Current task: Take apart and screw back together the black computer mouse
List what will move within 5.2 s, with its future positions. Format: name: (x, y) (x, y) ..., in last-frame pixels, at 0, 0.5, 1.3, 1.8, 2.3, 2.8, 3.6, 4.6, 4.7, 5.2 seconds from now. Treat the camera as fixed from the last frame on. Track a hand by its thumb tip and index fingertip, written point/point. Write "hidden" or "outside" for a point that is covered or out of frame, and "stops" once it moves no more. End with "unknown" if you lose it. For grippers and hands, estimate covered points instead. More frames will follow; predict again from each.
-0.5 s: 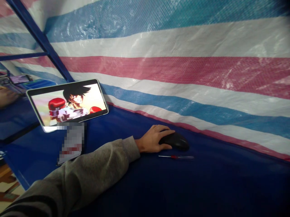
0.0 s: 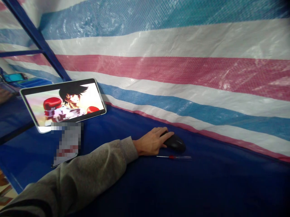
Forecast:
black mouse top shell: (173, 143) (171, 141) (173, 141) (174, 139) (175, 136) (172, 130) (174, 126) stops
green and orange circuit board: hidden hidden hidden hidden hidden (168, 142) (171, 144) (173, 136) stops
left hand: (167, 147)/(175, 135) (168, 148)/(174, 131) (167, 149)/(171, 131) (169, 149)/(172, 128) (171, 145)/(172, 129) (163, 130)/(164, 120) (170, 147)/(170, 140) (169, 139)/(172, 132) (169, 139)/(173, 132) (164, 136)/(176, 132)

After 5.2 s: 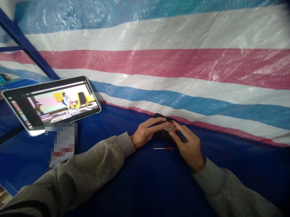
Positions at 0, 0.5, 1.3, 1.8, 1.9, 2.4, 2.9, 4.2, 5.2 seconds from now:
black mouse top shell: (163, 118) (163, 118) (163, 118) (163, 118) (163, 118) (163, 118) (163, 118) (168, 122) (174, 124)
green and orange circuit board: (169, 127) (168, 127) (170, 126) (170, 126) (170, 126) (169, 128) (169, 129) (165, 135) (165, 135)
left hand: (158, 129)/(170, 124) (163, 132)/(170, 121) (162, 129)/(165, 119) (163, 133)/(167, 120) (163, 132)/(167, 121) (164, 133)/(166, 124) (164, 132)/(165, 125) (152, 123)/(158, 116) (160, 127)/(163, 114)
right hand: (171, 132)/(171, 121) (175, 131)/(171, 126) (173, 132)/(174, 121) (173, 132)/(175, 122) (173, 132)/(174, 123) (175, 132)/(171, 128) (182, 129)/(176, 134) (179, 128)/(176, 122) (178, 130)/(181, 123)

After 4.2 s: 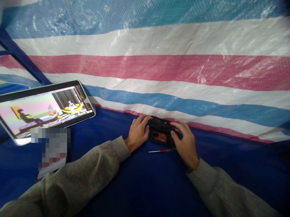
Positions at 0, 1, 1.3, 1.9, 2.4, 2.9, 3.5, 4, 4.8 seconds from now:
black mouse top shell: (161, 125) (166, 127) (165, 129) (165, 132) (163, 133) (162, 131) (161, 124) (161, 126) (162, 122)
black mouse base: (162, 140) (162, 140) (162, 140) (162, 141) hidden hidden hidden hidden (162, 128)
left hand: (147, 126)/(153, 119) (154, 129)/(157, 117) (160, 136)/(158, 118) (161, 146)/(162, 119) (160, 141)/(160, 119) (159, 141)/(160, 121) (159, 140)/(160, 121) (158, 140)/(160, 121) (158, 131)/(157, 123)
right hand: (173, 130)/(171, 124) (172, 132)/(175, 124) (169, 134)/(172, 120) (167, 135)/(169, 125) (164, 137)/(164, 126) (164, 138)/(162, 126) (165, 137)/(162, 126) (164, 138)/(162, 127) (166, 135)/(166, 124)

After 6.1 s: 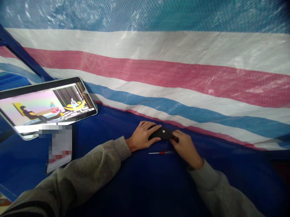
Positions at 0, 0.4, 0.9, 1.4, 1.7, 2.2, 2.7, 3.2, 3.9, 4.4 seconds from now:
small red and clear screwdriver: (163, 153) (163, 153) (163, 153) (163, 153) (163, 153) (163, 153) (163, 153) (163, 153) (163, 153) (169, 148)
right hand: (171, 137)/(171, 141) (170, 139)/(170, 142) (169, 139)/(170, 142) (171, 131)/(170, 134) (170, 132)/(170, 135) (169, 133)/(170, 137) (168, 133)/(169, 133) (168, 133)/(167, 133) (169, 142)/(171, 143) (176, 146)/(173, 145)

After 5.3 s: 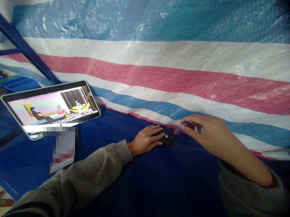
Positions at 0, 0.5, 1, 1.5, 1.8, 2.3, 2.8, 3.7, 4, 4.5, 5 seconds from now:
right hand: (182, 126)/(181, 126) (183, 130)/(182, 131) (179, 125)/(176, 123) (178, 127)/(173, 126) (176, 126)/(173, 122) (174, 127)/(173, 124) (172, 126)/(173, 123) (172, 126)/(174, 121) (172, 126)/(174, 118) (179, 129)/(173, 118) (179, 129)/(172, 118)

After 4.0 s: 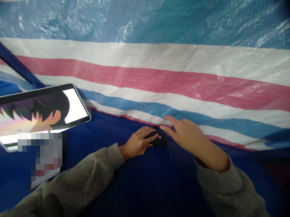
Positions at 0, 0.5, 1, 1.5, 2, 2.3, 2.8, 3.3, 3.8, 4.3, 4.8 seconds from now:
right hand: (162, 126)/(165, 118) (169, 128)/(163, 118) (169, 128)/(163, 118) (168, 127)/(162, 119) (165, 126)/(163, 117) (164, 126)/(164, 118) (162, 126)/(163, 119) (169, 125)/(162, 117) (168, 124)/(163, 118) (162, 124)/(164, 121) (163, 124)/(165, 122)

